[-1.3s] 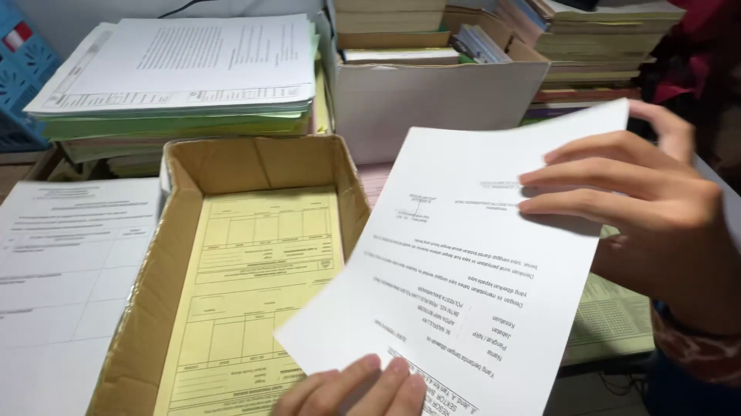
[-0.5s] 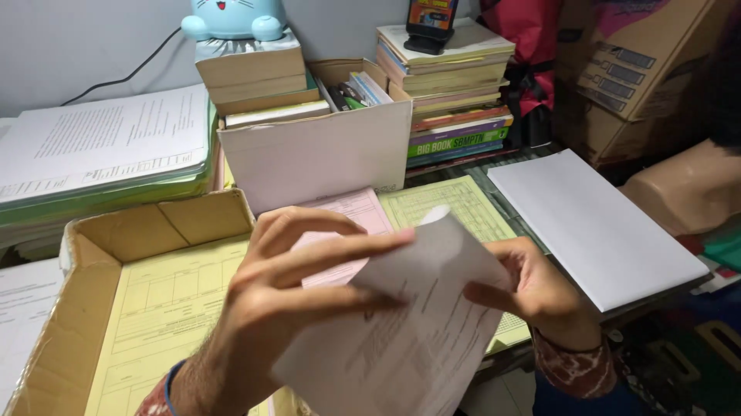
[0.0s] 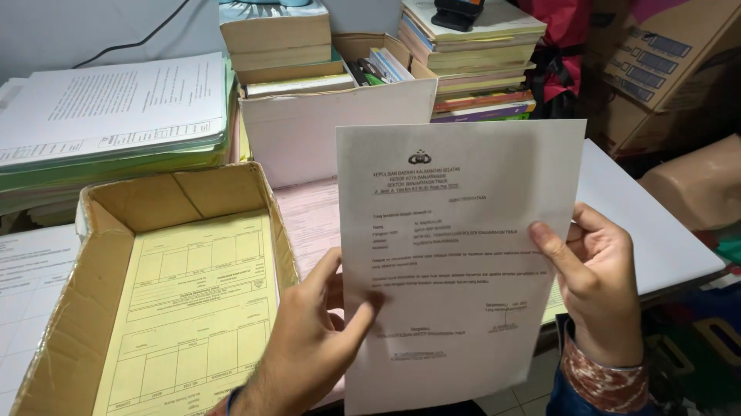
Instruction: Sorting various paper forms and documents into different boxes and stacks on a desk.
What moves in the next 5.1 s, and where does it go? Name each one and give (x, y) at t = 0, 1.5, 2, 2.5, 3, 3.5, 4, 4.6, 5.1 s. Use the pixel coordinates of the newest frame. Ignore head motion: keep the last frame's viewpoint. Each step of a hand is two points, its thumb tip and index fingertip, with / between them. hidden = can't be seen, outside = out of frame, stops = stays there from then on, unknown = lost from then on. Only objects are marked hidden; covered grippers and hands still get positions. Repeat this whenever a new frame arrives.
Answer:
white signed letter with letterhead: (452, 266) (381, 209) (333, 210) (19, 269) outside (17, 304) (11, 305) outside outside
left hand: (379, 300)/(379, 264) (290, 226)/(303, 195) (228, 216)/(237, 178) outside outside outside outside outside unknown

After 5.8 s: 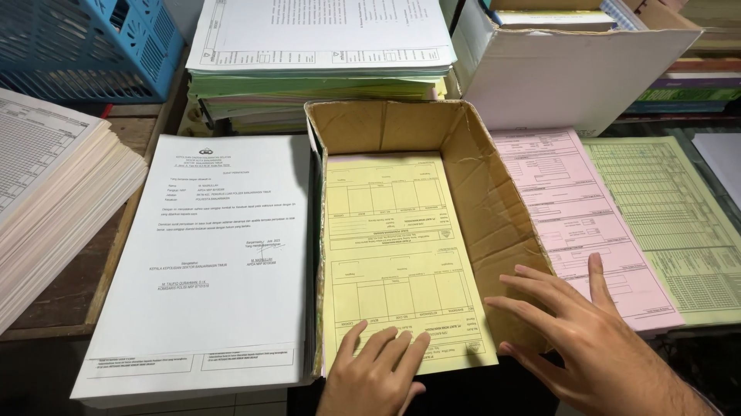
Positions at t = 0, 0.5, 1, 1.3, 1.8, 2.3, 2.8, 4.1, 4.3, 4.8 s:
yellow delivery form with wide columns: (396, 248) (407, 244) (548, 288) (687, 270) (714, 270) (711, 245) (638, 241) (668, 239) (667, 242) (676, 239)
left hand: (418, 380)/(424, 337) (432, 345)/(444, 336) outside/(535, 414) (662, 360)/(628, 355) (682, 195)/(682, 195) (696, 140)/(709, 156) (612, 141)/(664, 145) (644, 182)/(637, 144) (644, 183)/(638, 144) (647, 178)/(650, 143)
right hand: (508, 353)/(489, 304) (545, 292)/(512, 240) (630, 253)/(628, 258) outside outside (728, 346)/(733, 341) outside outside outside outside

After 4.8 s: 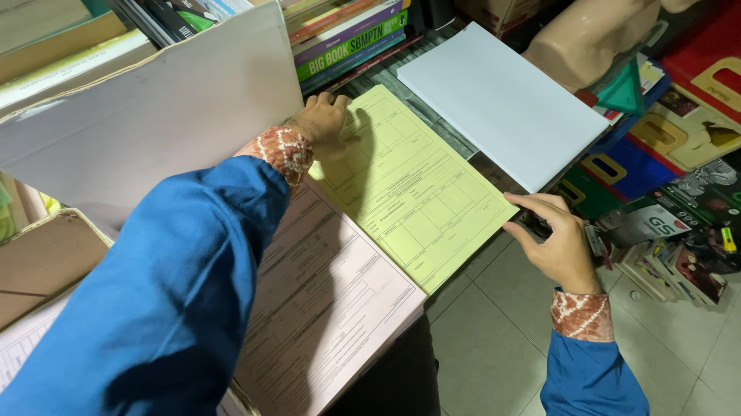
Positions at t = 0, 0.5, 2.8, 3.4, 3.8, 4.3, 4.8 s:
yellow delivery form with wide columns: (411, 187) (401, 175) stops
pink order form with blue table: (23, 341) (23, 341) (380, 244) (298, 287) (315, 279) (323, 252) (309, 265)
left hand: (360, 143)/(349, 105) (264, 236)/(292, 185) (151, 354)/(165, 367) (138, 275)/(172, 280) (174, 281)/(189, 253) (180, 192)/(200, 192) (231, 206)/(213, 181)
right hand: (506, 225)/(508, 196) (506, 225)/(507, 194) (516, 311)/(498, 294) (378, 413)/(370, 408) (430, 323)/(450, 303) (390, 355)/(413, 340) (404, 310)/(417, 267)

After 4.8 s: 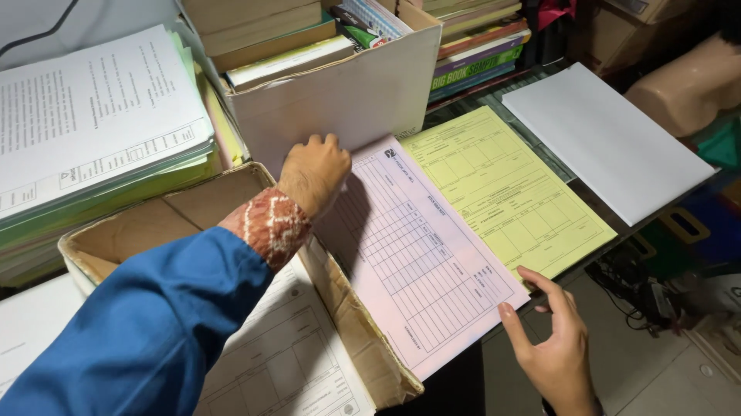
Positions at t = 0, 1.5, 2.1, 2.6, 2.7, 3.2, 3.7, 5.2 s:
pink order form with blue table: (411, 254) (385, 261) stops
white delivery form with tables: (295, 352) (295, 352) (182, 415) (359, 394) outside (334, 390) (187, 308) (96, 405)
left hand: (348, 192)/(338, 168) outside/(306, 413) outside outside outside (267, 335)/(290, 334) (22, 318)/(6, 376) outside
right hand: (506, 308)/(524, 271) (437, 407)/(466, 388) outside/(458, 407) (476, 391)/(470, 353) (496, 387)/(472, 353) (579, 300)/(679, 217) (331, 398)/(339, 334) outside

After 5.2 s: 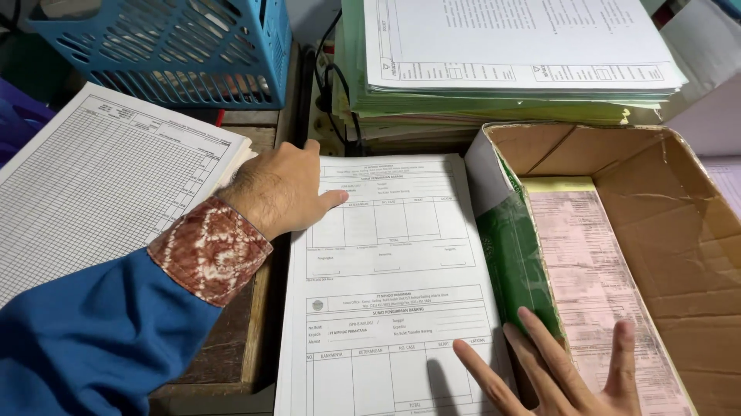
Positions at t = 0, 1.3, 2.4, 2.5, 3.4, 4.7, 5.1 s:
white delivery form with tables: (391, 289) (388, 288) (393, 304) (573, 242) stops
pink form with dark smudges: (591, 283) (591, 283) (591, 283) (591, 283) (591, 283) outside outside
left hand: (346, 197)/(310, 164) (290, 387)/(328, 320) (358, 157)/(303, 122) (396, 183)/(336, 164) outside outside outside
right hand: (489, 374)/(456, 334) (496, 397)/(461, 367) outside/(519, 398) outside/(628, 410) outside outside outside

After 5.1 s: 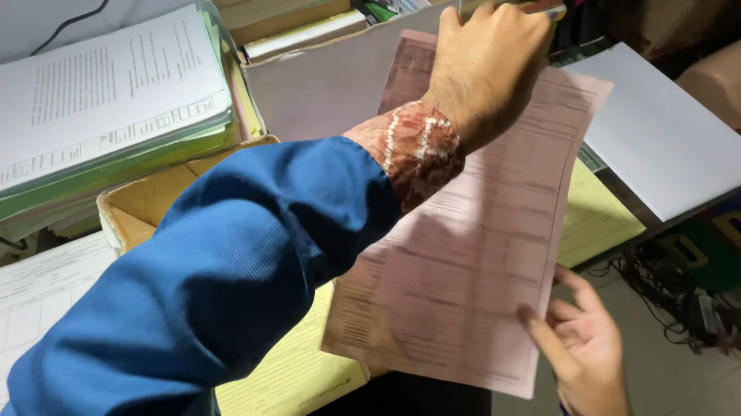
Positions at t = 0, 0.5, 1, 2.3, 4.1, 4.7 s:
pink form with dark smudges: (469, 225) (450, 222) (403, 220) (338, 202) stops
yellow form with narrow ruled rows: (295, 364) (295, 364) (295, 364) (295, 364) (490, 303) (594, 189)
left hand: (513, 49)/(533, 55) (443, 136)/(451, 84) (452, 314)/(441, 259) unknown
right hand: (522, 314)/(543, 269) (529, 243)/(537, 218) (498, 259)/(508, 222) (497, 293)/(517, 241) (634, 343)/(638, 347) (641, 266)/(628, 283)

